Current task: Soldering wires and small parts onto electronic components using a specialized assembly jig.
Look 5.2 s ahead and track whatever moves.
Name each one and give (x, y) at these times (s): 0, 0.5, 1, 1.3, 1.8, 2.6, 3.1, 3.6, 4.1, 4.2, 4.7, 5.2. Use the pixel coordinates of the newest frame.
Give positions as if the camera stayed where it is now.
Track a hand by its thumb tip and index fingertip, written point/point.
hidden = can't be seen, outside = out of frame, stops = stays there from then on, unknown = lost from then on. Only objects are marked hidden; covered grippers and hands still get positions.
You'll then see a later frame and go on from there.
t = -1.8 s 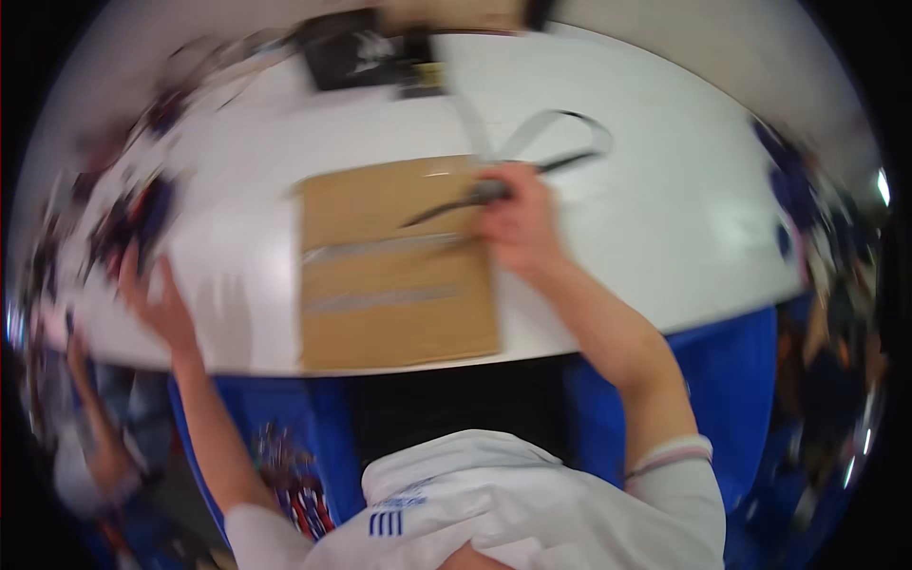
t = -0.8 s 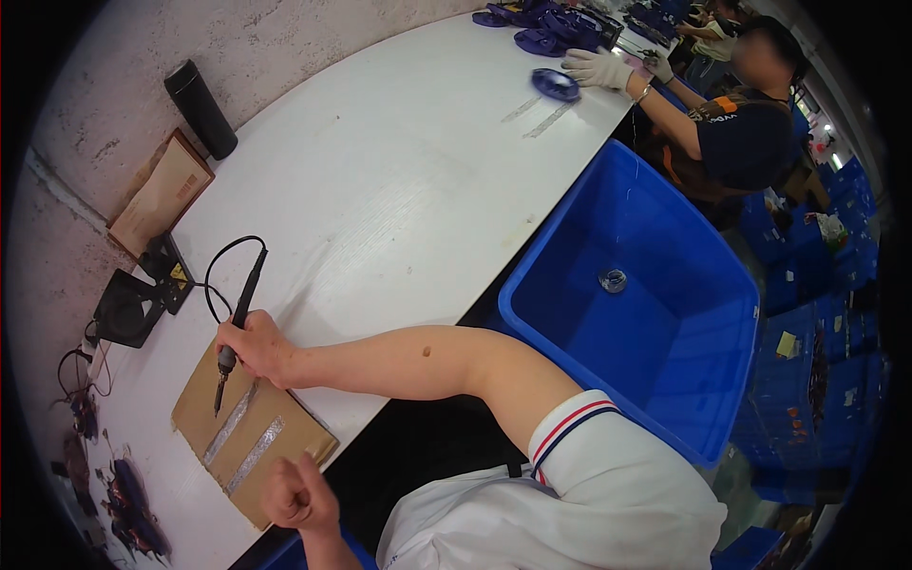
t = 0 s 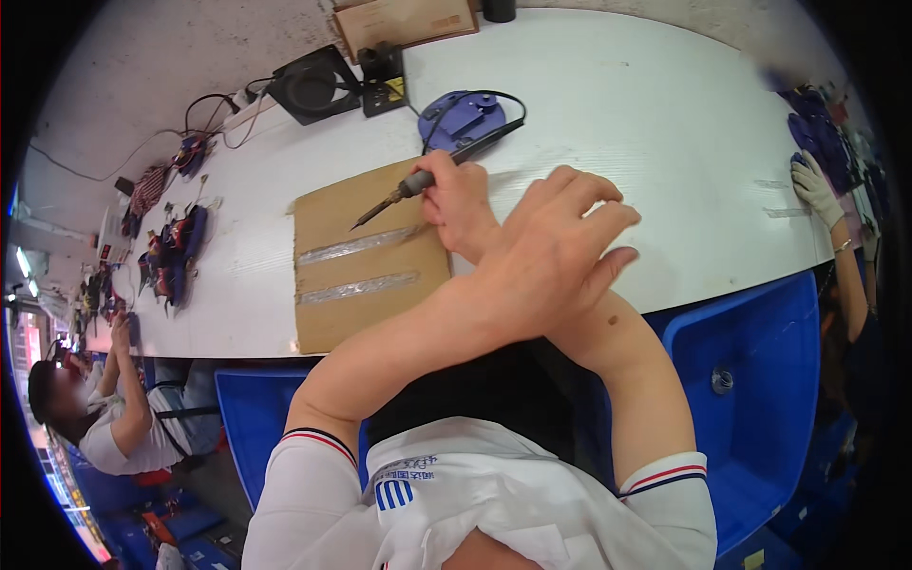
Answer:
soldering iron: (420, 181) (419, 120) (384, 94) (458, 63) (467, 148) (546, 90) (572, 75) (525, 97) (507, 113) (519, 115) (494, 121) (472, 140)
purple round toy base: (462, 123) (462, 123) (527, 164) (511, 208) (369, 254) (361, 255) stops
red-blue toy body with wiring harness: hidden hidden hidden hidden hidden (342, 480) (357, 475) (177, 447) (110, 274) (137, 252) (198, 296) (198, 296)
left hand: (600, 238)/(605, 202) (467, 251)/(469, 241) (531, 204)/(516, 146) (528, 239)/(487, 164) (405, 291)/(337, 232) (320, 462)/(315, 464) (335, 469)/(324, 479) (180, 447)/(174, 435) (86, 268)/(86, 253) (132, 255)/(121, 231) (251, 244)/(252, 232) (301, 213)/(301, 209)
right hand: (409, 175)/(410, 174) (426, 106)/(402, 109) (395, 66)/(367, 73) (469, 44)/(439, 42) (473, 125)/(460, 108) (543, 75)/(541, 86) (562, 60)/(538, 51) (526, 90)/(504, 78) (511, 99)/(491, 83) (521, 101)/(500, 84) (500, 104)/(477, 87) (473, 116)/(446, 100)

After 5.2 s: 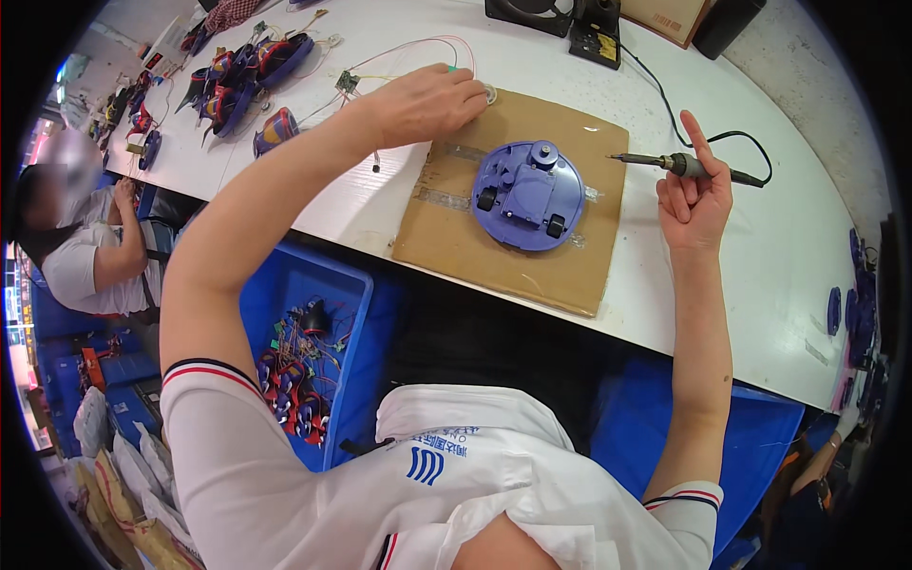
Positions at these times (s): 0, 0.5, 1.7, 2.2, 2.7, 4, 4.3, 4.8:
soldering iron: (685, 165) (650, 172) (652, 176) (652, 175) (652, 174) (652, 179) (632, 193) (624, 198)
left hand: (463, 108)/(467, 104) (504, 164)/(509, 153) (533, 187)/(531, 191) unknown
right hand: (705, 152)/(680, 116) (669, 157)/(640, 141) (669, 161)/(639, 158) unknown

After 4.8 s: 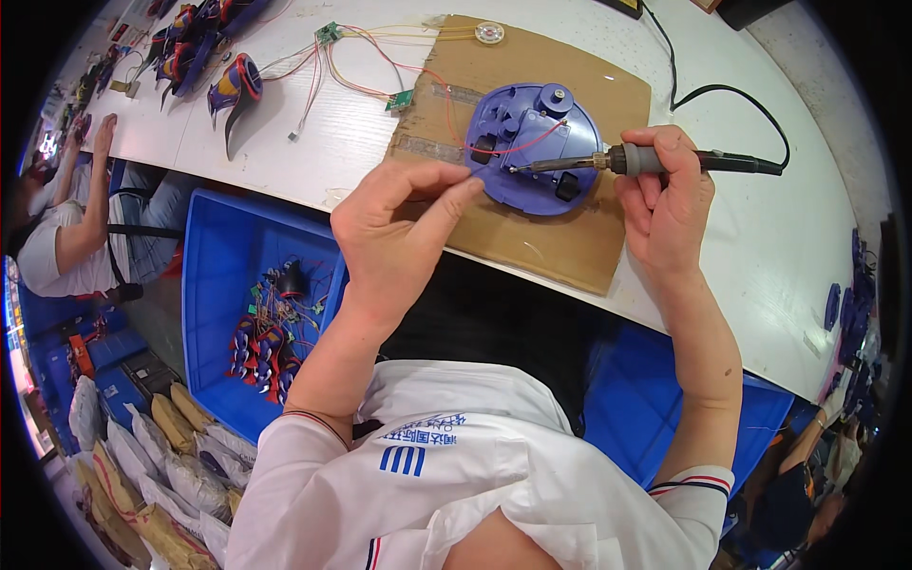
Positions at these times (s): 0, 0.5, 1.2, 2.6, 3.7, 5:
soldering iron: (638, 160) (638, 159) (637, 159) (700, 132) (695, 134) (630, 93)
purple round toy base: (534, 148) (534, 148) (534, 148) (425, 79) (336, 68) hidden
red-blue toy body with wiring harness: (235, 88) (235, 88) (235, 88) (235, 88) (302, 54) hidden
left hand: (468, 189)/(466, 171) (480, 193)/(476, 211) (483, 189)/(480, 208) (403, 76)/(386, 48) (365, 84)/(303, 34) (780, 360)/(778, 354)

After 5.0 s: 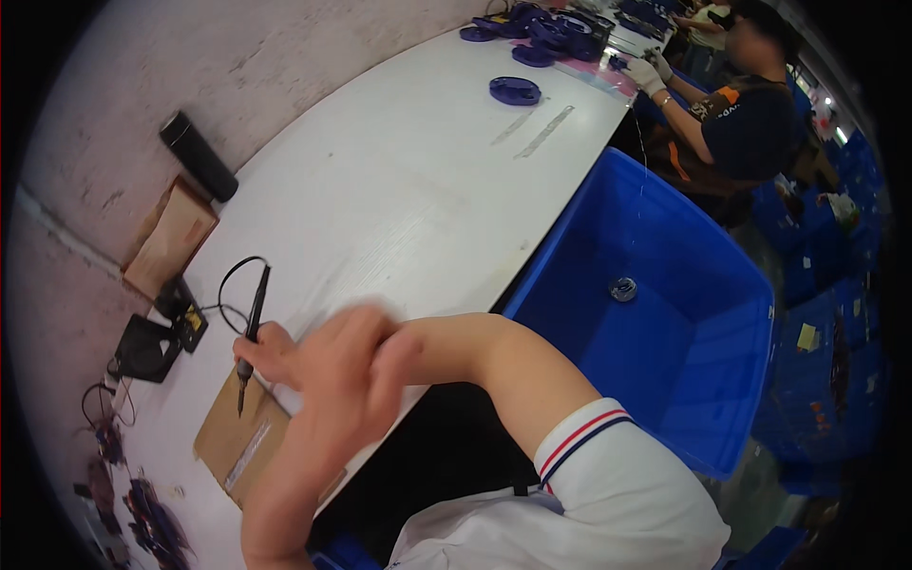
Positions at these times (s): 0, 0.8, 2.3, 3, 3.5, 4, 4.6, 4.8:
soldering iron: (247, 359) (240, 375) (262, 289) (260, 295) (257, 300) (262, 295) (267, 289) (279, 256)
purple round toy base: (514, 91) (514, 91) (242, 489) (255, 470) (217, 490) (237, 490) (247, 477) (247, 477)
left hand: (400, 345)/(394, 346) (517, 149)/(495, 118) (286, 509)/(220, 478) (284, 475)/(221, 447) (230, 475)/(200, 476) (274, 498)/(214, 472) (248, 507)/(213, 514) outside
right hand: (238, 349)/(243, 363) (301, 393)/(306, 401) (260, 289)/(240, 284) (250, 284)/(240, 292) (251, 286)/(240, 298) unknown

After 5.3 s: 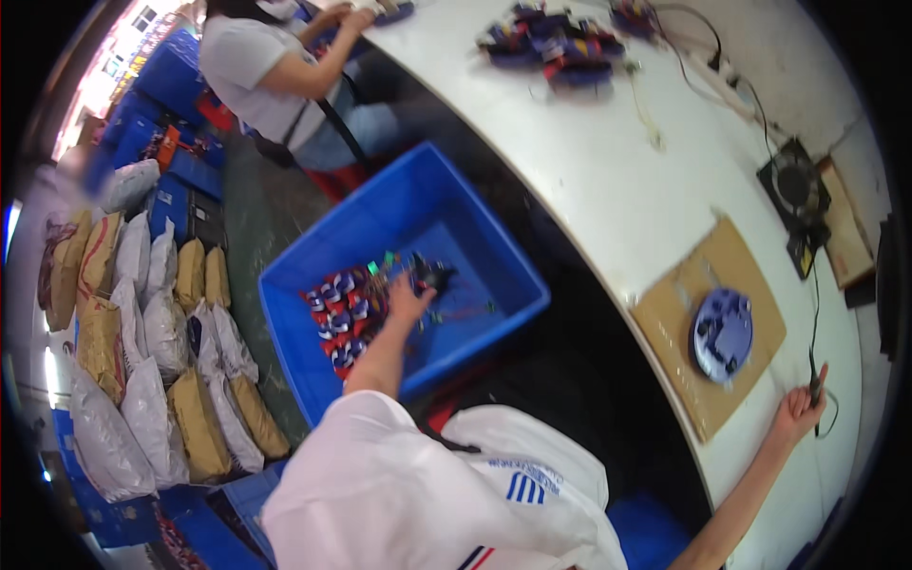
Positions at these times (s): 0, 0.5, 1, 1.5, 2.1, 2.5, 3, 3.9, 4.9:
soldering iron: (815, 389) (813, 384) (815, 363) (816, 367) (820, 366) (817, 371) (818, 380) (810, 398) (787, 388)
purple round toy base: (721, 335) (721, 335) (721, 335) (721, 335) (721, 335) (721, 335) (721, 335) (721, 335) (736, 350)
red-blue toy body with wiring harness: (428, 275) (480, 290) (472, 253) (316, 207) hidden (649, 139) (602, 132) (586, 128) (586, 128)
left hand: (432, 294)/(409, 271) (493, 301)/(463, 276) (472, 241)/(485, 240) (372, 216)/(352, 195) unknown
right hand: (821, 386)/(825, 364) (821, 384)/(825, 364) (824, 368)/(827, 352) (825, 367)/(828, 351) (827, 370)/(829, 354) (825, 376)/(827, 358) (824, 382)/(825, 368) (820, 396)/(819, 381) (801, 389)/(794, 373)

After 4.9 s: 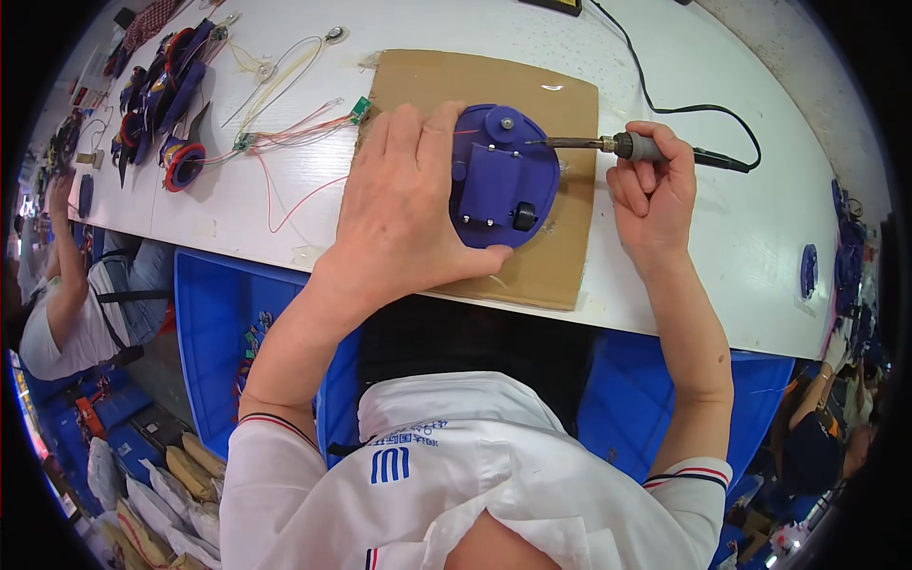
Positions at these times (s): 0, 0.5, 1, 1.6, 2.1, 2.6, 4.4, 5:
soldering iron: (640, 147) (639, 160) (638, 161) (637, 157) (637, 158) (637, 153) (643, 146) (609, 186)
left hand: (494, 232)/(463, 119) (476, 187)/(465, 158) (491, 184)/(496, 185) (491, 182)/(494, 185) (492, 183)/(495, 186) (490, 183)/(491, 185) (502, 14)/(528, 21) (435, 246)/(433, 244)
right hand: (664, 132)/(633, 122) (660, 142)/(627, 136) (660, 144)/(627, 139) (662, 138)/(628, 133) (660, 141)/(625, 135) (662, 139)/(629, 132) (664, 146)/(637, 140) (631, 160)/(599, 165)

